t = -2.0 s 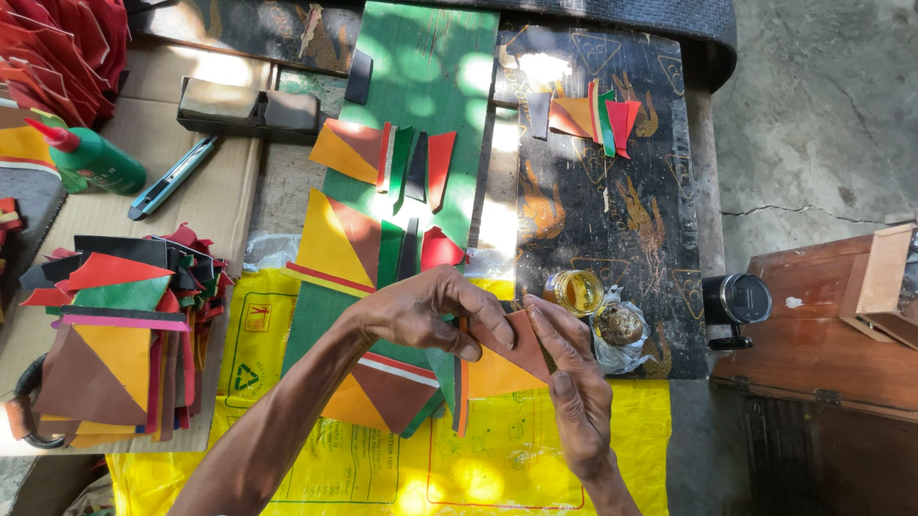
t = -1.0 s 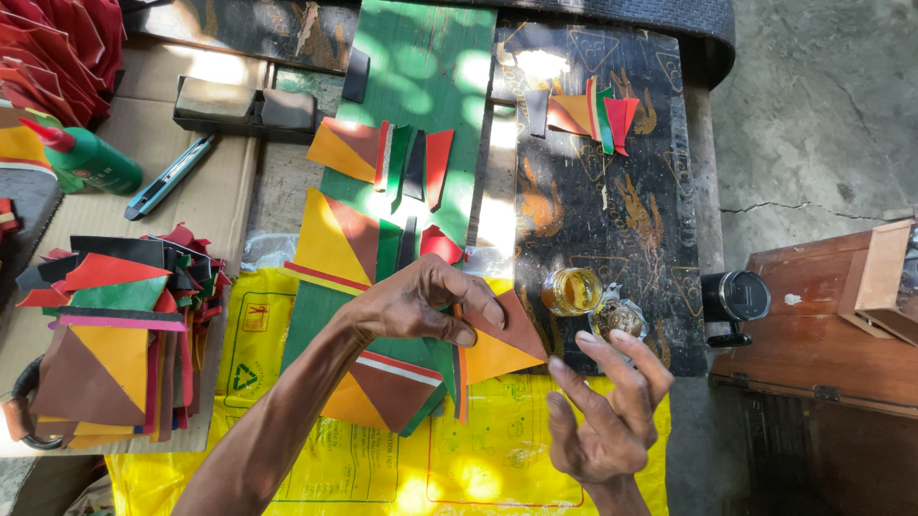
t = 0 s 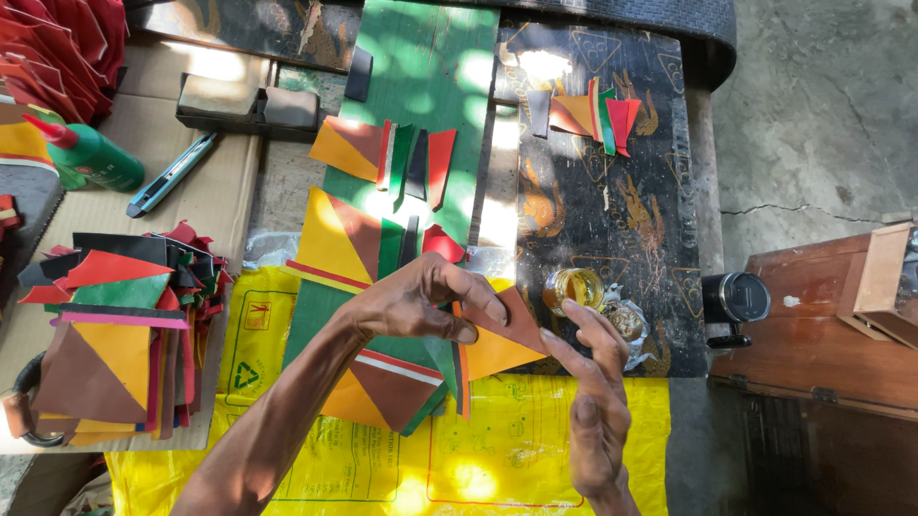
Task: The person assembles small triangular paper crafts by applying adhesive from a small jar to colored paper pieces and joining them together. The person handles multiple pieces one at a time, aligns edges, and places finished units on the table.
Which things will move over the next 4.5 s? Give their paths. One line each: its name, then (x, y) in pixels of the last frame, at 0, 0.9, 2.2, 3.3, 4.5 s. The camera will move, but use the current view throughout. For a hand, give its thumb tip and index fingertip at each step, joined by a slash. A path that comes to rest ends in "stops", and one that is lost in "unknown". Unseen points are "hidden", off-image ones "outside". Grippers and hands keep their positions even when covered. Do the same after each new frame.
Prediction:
brown and yellow patchwork piece with orange stripe and green end: (488, 350) (485, 351) (486, 342) (422, 86) (424, 85)
left hand: (469, 344)/(498, 322) (468, 347)/(495, 322) (472, 337)/(499, 312) (419, 96)/(413, 94) (348, 75)/(349, 58)
right hand: (584, 396)/(546, 335) (576, 411)/(553, 355) (554, 394)/(552, 335) (505, 134)/(499, 92) (451, 62)/(449, 27)

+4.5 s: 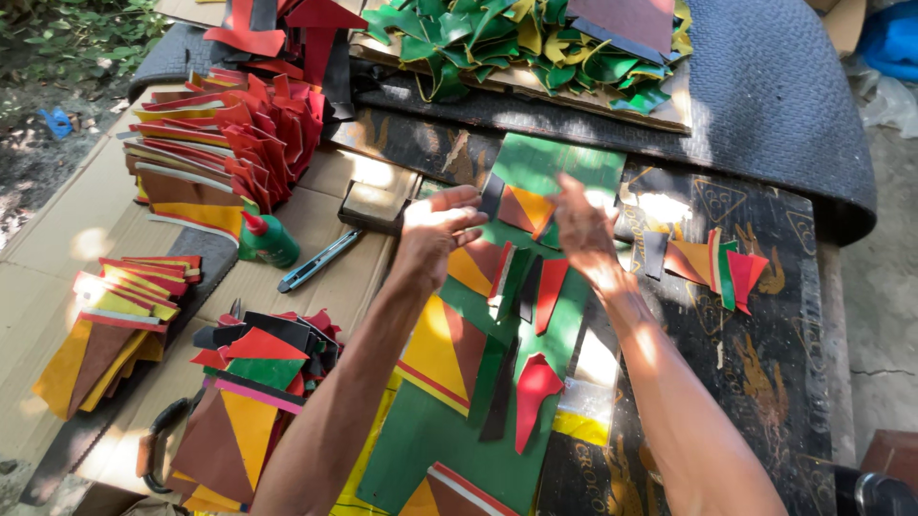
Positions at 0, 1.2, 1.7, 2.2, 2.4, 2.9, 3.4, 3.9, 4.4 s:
tapered red piece: (744, 275) (744, 275) (757, 282) (654, 320) (598, 351) (582, 452) (581, 454) (618, 496) outside
left hand: (471, 212)/(473, 195) (733, 281)/(741, 266) (744, 268)/(755, 249) (642, 338)/(634, 312) (589, 382)/(590, 343) (577, 464)/(589, 427) (584, 480)/(588, 433) outside/(627, 459) outside/(635, 480)
right hand: (565, 203)/(566, 174) (784, 514)/(796, 485) outside/(770, 482) outside/(700, 461) outside/(721, 485) (741, 515)/(712, 491) (704, 506)/(699, 489) outside/(696, 482) outside/(652, 477)

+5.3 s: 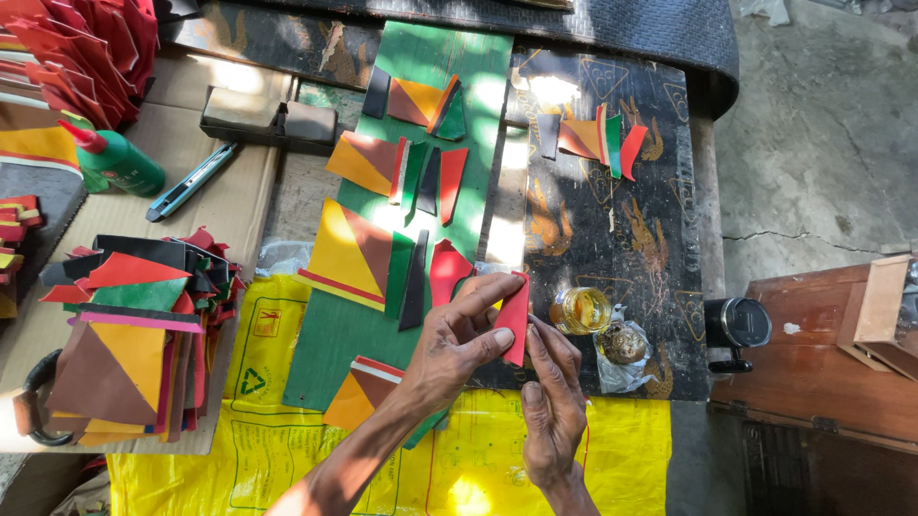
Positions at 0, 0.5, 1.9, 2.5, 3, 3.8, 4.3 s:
tapered red piece: (514, 317) (511, 312) (507, 293) (496, 284) (502, 96) (491, 123) (494, 132)
left hand: (509, 340)/(518, 285) (512, 335)/(515, 277) (512, 315)/(506, 257) (507, 308)/(491, 251) (485, 118)/(488, 94) (500, 87)/(517, 89) (499, 96)/(520, 93)
right hand: (531, 384)/(532, 329) (525, 379)/(527, 332) (553, 377)/(528, 317) (537, 376)/(529, 318) (632, 366)/(635, 326) (626, 362)/(618, 349) (631, 360)/(608, 342)

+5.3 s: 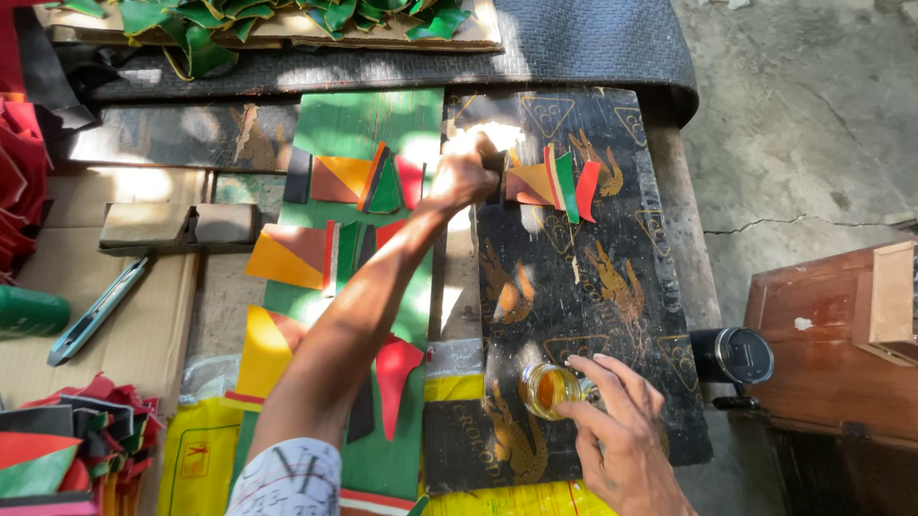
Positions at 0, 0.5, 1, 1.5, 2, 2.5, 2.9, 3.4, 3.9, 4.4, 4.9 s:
small black piece: (493, 175) (471, 357) (479, 459) (475, 452) (477, 460) (469, 448) (461, 444) (463, 429) (464, 424) (451, 415) (457, 414)
left hand: (491, 168)/(487, 146) (464, 362)/(473, 325) (476, 477)/(486, 408) (472, 471)/(480, 404) (472, 483)/(483, 414) (463, 472)/(473, 404) (462, 469)/(465, 396) (462, 463)/(464, 389) (464, 460)/(463, 387) (456, 456)/(446, 376) (463, 456)/(453, 378)
right hand: (585, 425)/(562, 408) (573, 421)/(558, 409) (520, 457)/(514, 382) (512, 485)/(505, 417) (516, 484)/(501, 415) (495, 510)/(492, 443) (548, 504)/(528, 445) (518, 510)/(492, 423) (521, 505)/(496, 425) outside/(487, 458) outside/(490, 425)

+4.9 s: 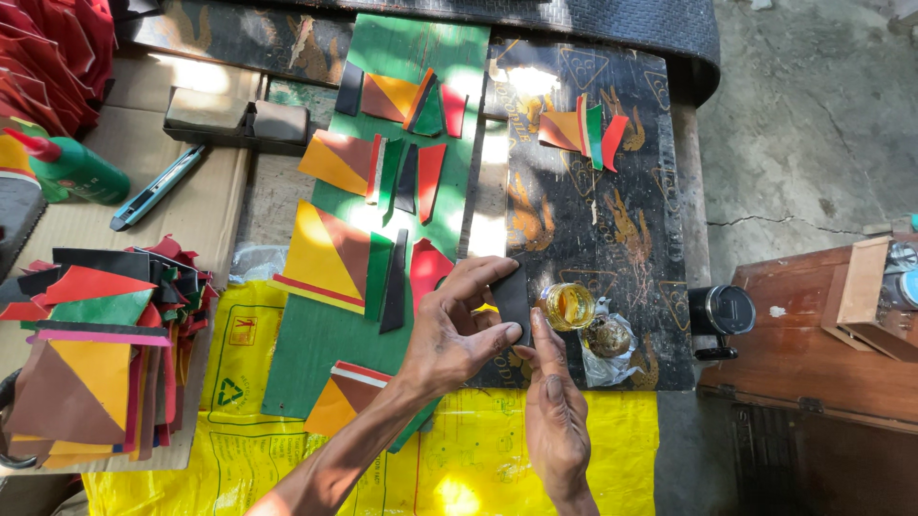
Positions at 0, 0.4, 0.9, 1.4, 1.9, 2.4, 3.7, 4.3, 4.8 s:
small black piece: (511, 301) (507, 295) (512, 305) (513, 306) (525, 339) (534, 194) (528, 198) stops
brown and yellow patchwork piece with cream-red stripes and green end: (572, 130) (572, 130) (572, 130) (572, 130) (572, 130) (572, 130) (572, 130) (576, 144) (531, 272)
left hand: (516, 331)/(514, 266) (514, 325)/(508, 261) (516, 339)/(513, 270) (517, 341)/(517, 273) (518, 366)/(532, 302) (521, 191)/(540, 169) (567, 149)/(554, 113) (558, 133)/(558, 132) (516, 273)/(517, 244)
right hand: (556, 380)/(537, 316) (546, 387)/(536, 326) (556, 383)/(538, 322) (555, 385)/(536, 326) (557, 356)/(554, 288) (632, 355)/(627, 314) (613, 342)/(593, 323) (609, 338)/(588, 323) (612, 312)/(622, 283)

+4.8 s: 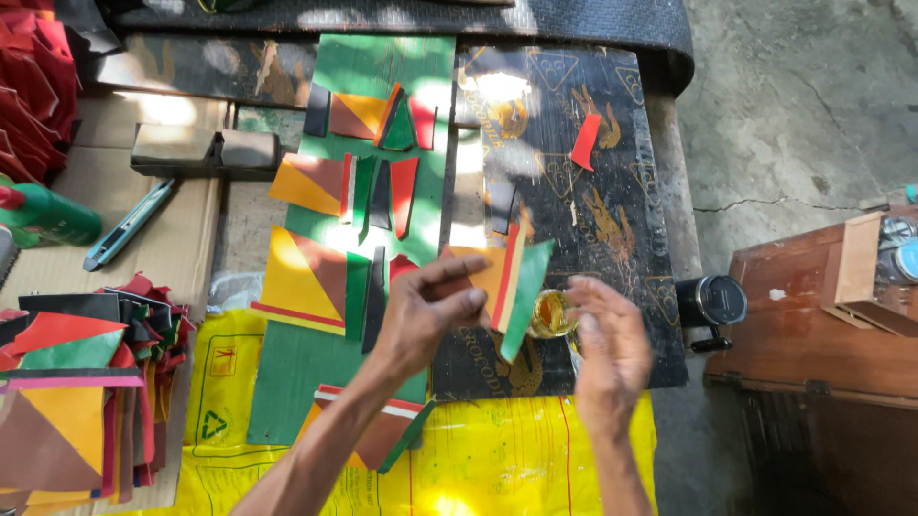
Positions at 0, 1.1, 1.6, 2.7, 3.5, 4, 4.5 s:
brown and yellow patchwork piece with cream-red stripes and green end: (496, 290) (479, 383) (474, 376) (467, 351) (457, 351) (465, 355) (460, 343)
left hand: (482, 292)/(483, 262) (475, 409)/(510, 359) (470, 404)/(502, 354) (472, 378)/(495, 324) (463, 371)/(479, 331) (476, 375)/(493, 332) (469, 358)/(482, 316)
right hand: (579, 322)/(586, 293) (542, 372)/(541, 330) (539, 385)/(533, 335) (548, 399)/(532, 369) (548, 342)/(552, 321) (529, 382)/(521, 334) (522, 409)/(515, 352)

